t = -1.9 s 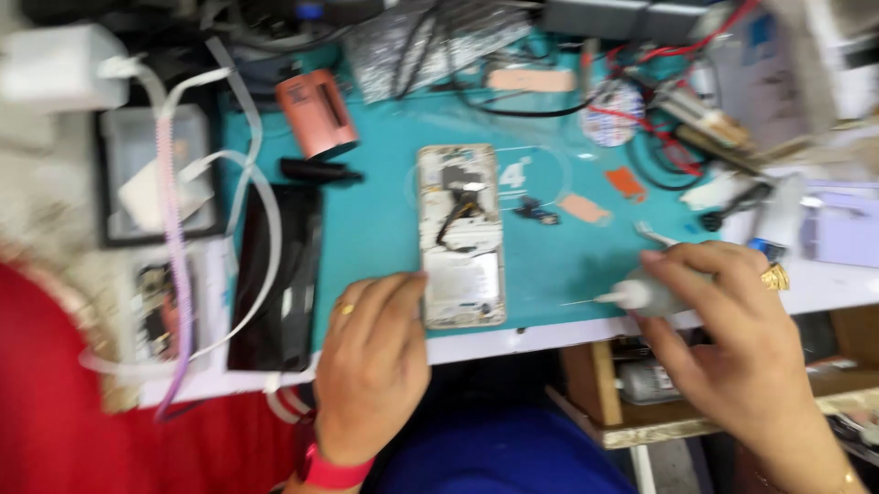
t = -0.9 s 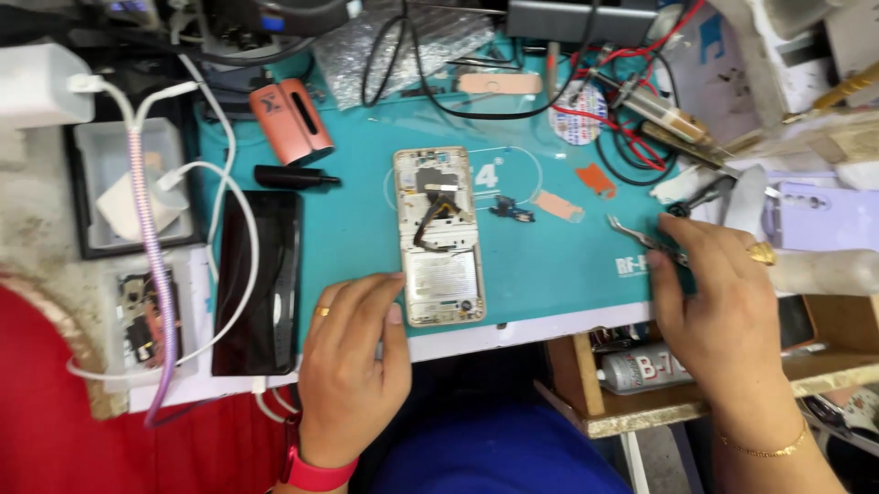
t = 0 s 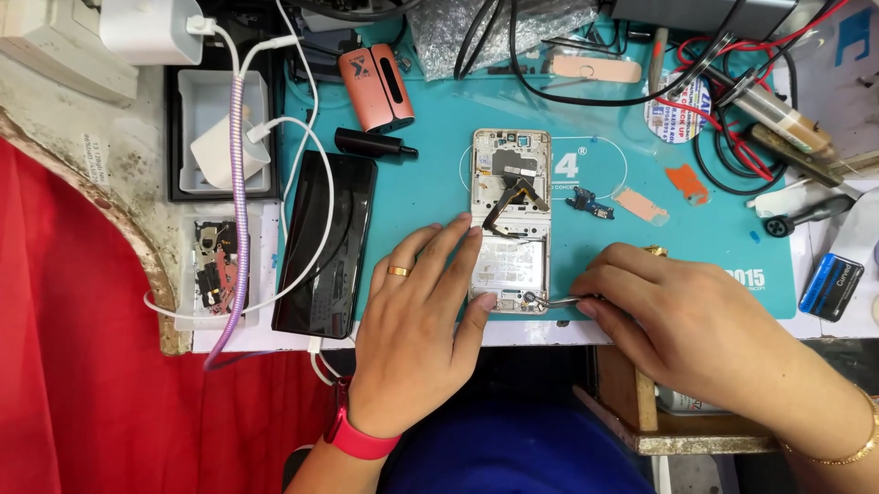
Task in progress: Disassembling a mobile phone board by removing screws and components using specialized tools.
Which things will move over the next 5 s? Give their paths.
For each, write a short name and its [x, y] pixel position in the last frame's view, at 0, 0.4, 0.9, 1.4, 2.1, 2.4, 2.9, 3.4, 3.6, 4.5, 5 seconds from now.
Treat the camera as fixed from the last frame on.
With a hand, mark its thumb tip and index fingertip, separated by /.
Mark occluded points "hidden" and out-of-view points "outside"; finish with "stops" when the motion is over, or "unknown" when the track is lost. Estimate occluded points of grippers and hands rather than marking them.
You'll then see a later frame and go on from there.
left hand: [491, 294]/[478, 233] [490, 294]/[479, 235] [491, 293]/[479, 235] [498, 294]/[479, 232] [498, 292]/[489, 237] [508, 292]/[510, 253] [522, 296]/[509, 257] [519, 296]/[505, 272] stops
right hand: [586, 308]/[578, 298] [579, 298]/[580, 291] [581, 297]/[570, 289] [599, 298]/[584, 276] [596, 290]/[573, 271] [583, 290]/[575, 277] [578, 289]/[581, 281] [579, 293]/[577, 288] [581, 290]/[577, 290] [574, 291]/[574, 287] [586, 301]/[576, 279]

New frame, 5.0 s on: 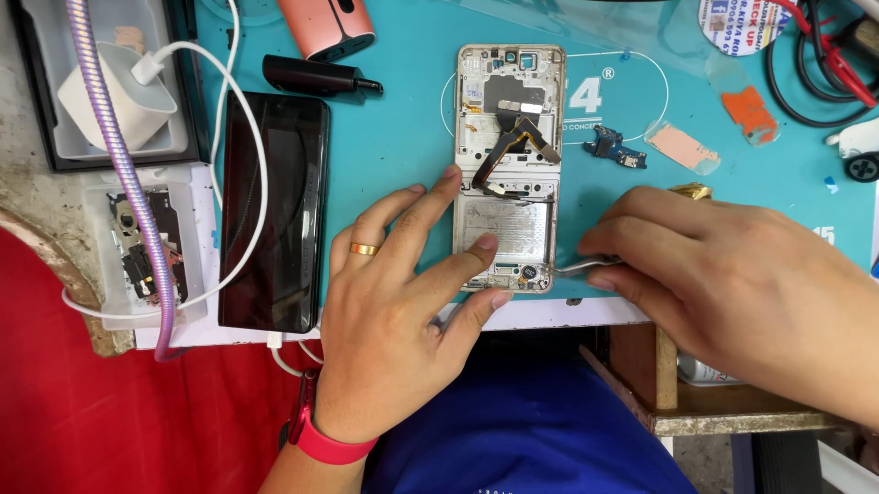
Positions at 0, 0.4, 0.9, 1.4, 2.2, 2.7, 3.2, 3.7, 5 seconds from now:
opened silver phone frame: [508, 169] [508, 169] [508, 169] [508, 169] [501, 181] [502, 193] [497, 211] [495, 218] [493, 221]
curved metal tweezers: [607, 261] [607, 279] [599, 300] [610, 302] [639, 236] [723, 193] [708, 243] [701, 250] [682, 259]
small round vibration motor: [529, 272] [529, 272] [529, 272] [529, 272] [531, 278] [606, 234] [600, 216] stops
left hand: [509, 285]/[490, 255] [511, 286]/[492, 256] [506, 286]/[488, 254] [505, 286]/[485, 252] [511, 356]/[491, 291] [561, 346]/[588, 290] [581, 313]/[567, 165] [588, 303]/[550, 179] [588, 304]/[547, 178]
right hand: [599, 283]/[587, 254] [626, 297]/[599, 270] [579, 333]/[585, 286] [606, 307]/[605, 289] [581, 227]/[556, 217] [692, 188]/[684, 171] [689, 249]/[674, 235] [683, 251]/[670, 243] [660, 250]/[654, 242]

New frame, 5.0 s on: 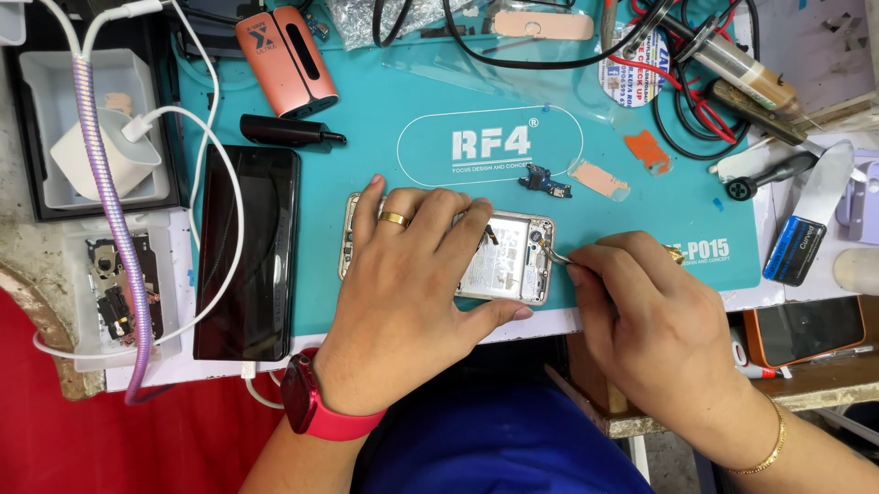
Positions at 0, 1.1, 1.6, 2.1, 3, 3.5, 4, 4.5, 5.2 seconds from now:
opened silver phone frame: [448, 250] [447, 249] [449, 249] [447, 249] [447, 246] [440, 254] [402, 278] [402, 278] [442, 249]
curved metal tweezers: [602, 272] [600, 261] [600, 255] [598, 238] [636, 248] [564, 270] [560, 356] [525, 275] [532, 259]
small round vibration motor: [536, 236] [535, 235] [536, 234] [544, 234] hidden hidden [623, 213] stops
left hand: [530, 315]/[486, 210] [532, 314]/[485, 208] [532, 315]/[485, 210] [532, 315]/[485, 208] [530, 316]/[488, 189] [511, 297]/[473, 187] [277, 280]/[284, 236] [295, 275]/[328, 249] [485, 351]/[494, 298]
right hand: [584, 265]/[579, 259] [582, 257]/[583, 257] [584, 252]/[583, 245] [555, 254]/[556, 223] [599, 248]/[593, 246] [559, 275]/[549, 269] [548, 373]/[524, 356] [500, 312]/[492, 295] [512, 275]/[490, 252]

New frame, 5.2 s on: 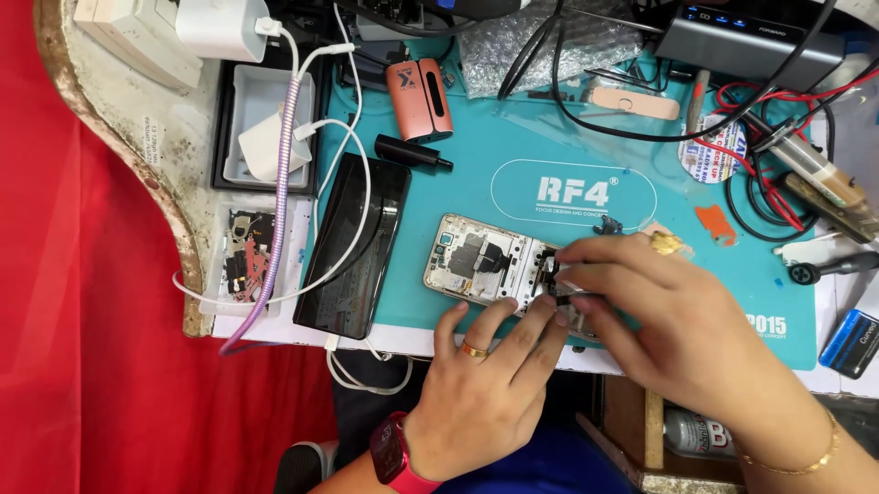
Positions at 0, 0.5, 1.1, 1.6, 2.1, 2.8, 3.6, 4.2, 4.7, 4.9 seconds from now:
opened silver phone frame: [522, 272] [519, 278] [525, 291] [530, 297] [517, 290] [516, 288] [520, 282] [518, 282] [513, 293] [513, 293]
curved metal tweezers: [604, 292] [624, 283] [623, 381] [739, 246] [681, 261] [672, 283] [659, 301] [650, 331] [628, 402] [676, 310]
left hand: [545, 367]/[562, 321] [496, 345]/[471, 292] [529, 353]/[484, 282] [515, 360]/[535, 274] [535, 335]/[514, 286] [523, 330]/[540, 290] [526, 323]/[546, 287] [526, 322]/[549, 282] [581, 404]/[586, 378] [600, 490]/[632, 453]
right hand: [583, 303]/[567, 280] [590, 308]/[599, 277] [585, 395]/[592, 388] [723, 252]/[699, 219] [676, 272]/[671, 252] [661, 294]/[642, 267] [661, 304]/[646, 295] [649, 330]/[637, 329] [635, 406]/[610, 396] [666, 311]/[660, 296]

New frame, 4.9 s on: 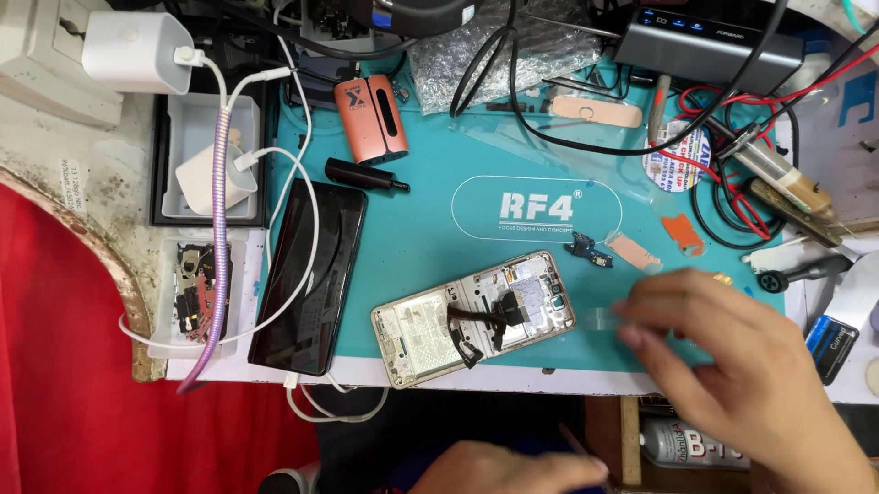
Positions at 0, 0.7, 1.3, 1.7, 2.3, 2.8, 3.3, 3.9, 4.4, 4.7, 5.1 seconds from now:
opened silver phone frame: [472, 320] [474, 324] [469, 330] [471, 329] [472, 329] [473, 329] [486, 333] [484, 343] [485, 347] [485, 342] [498, 353]
curved metal tweezers: [643, 327] [609, 304] [578, 329] [577, 329] [573, 319] [567, 320] [726, 311] [772, 343] stops
black precision screwdriver: [808, 272] [808, 272] [808, 272] [808, 272] [808, 272] [808, 272] [808, 272] [814, 279] outside outside [744, 304]
left hand: outside/[603, 477] [505, 373]/[508, 298] [507, 371]/[508, 323] [507, 369]/[508, 321] [506, 369]/[507, 322] [506, 369]/[506, 322] [505, 379]/[507, 311] [502, 386]/[495, 318] [500, 386]/[489, 322] [499, 383]/[490, 318] [516, 400]/[525, 328]
right hand: [629, 332]/[623, 317] [596, 313]/[579, 290] [572, 336]/[562, 320] [570, 334]/[562, 317] [568, 329]/[552, 299] [562, 324]/[546, 299] [731, 326]/[716, 296] [842, 311]/[814, 270] outside outside [704, 323]/[810, 267]

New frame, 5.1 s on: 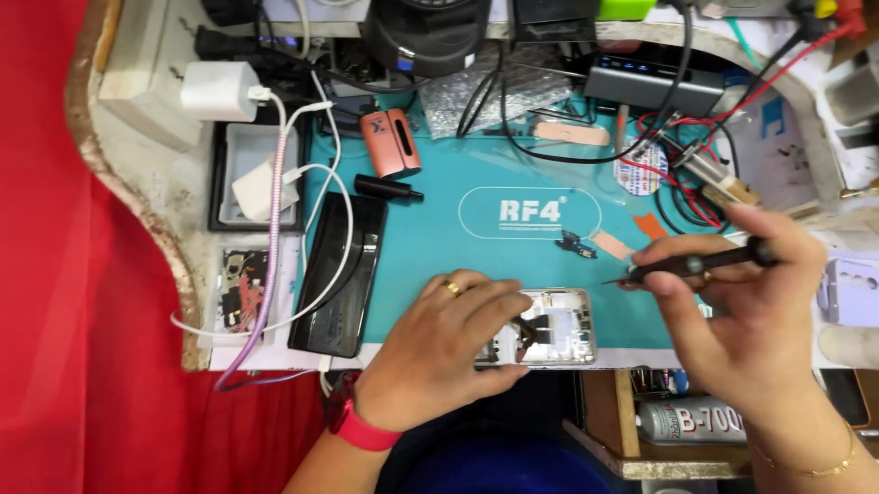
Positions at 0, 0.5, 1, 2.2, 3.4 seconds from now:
black precision screwdriver: [694, 263] [653, 267] [618, 285] [578, 269] [584, 269]
left hand: [523, 368]/[527, 305] [524, 364]/[522, 312] [525, 364]/[503, 320] [522, 376]/[500, 290] [485, 304]/[500, 296]
right hand: [666, 282]/[731, 226] [626, 286]/[677, 233] [599, 299]/[634, 267] [557, 294]/[575, 266] [567, 289]/[596, 260]

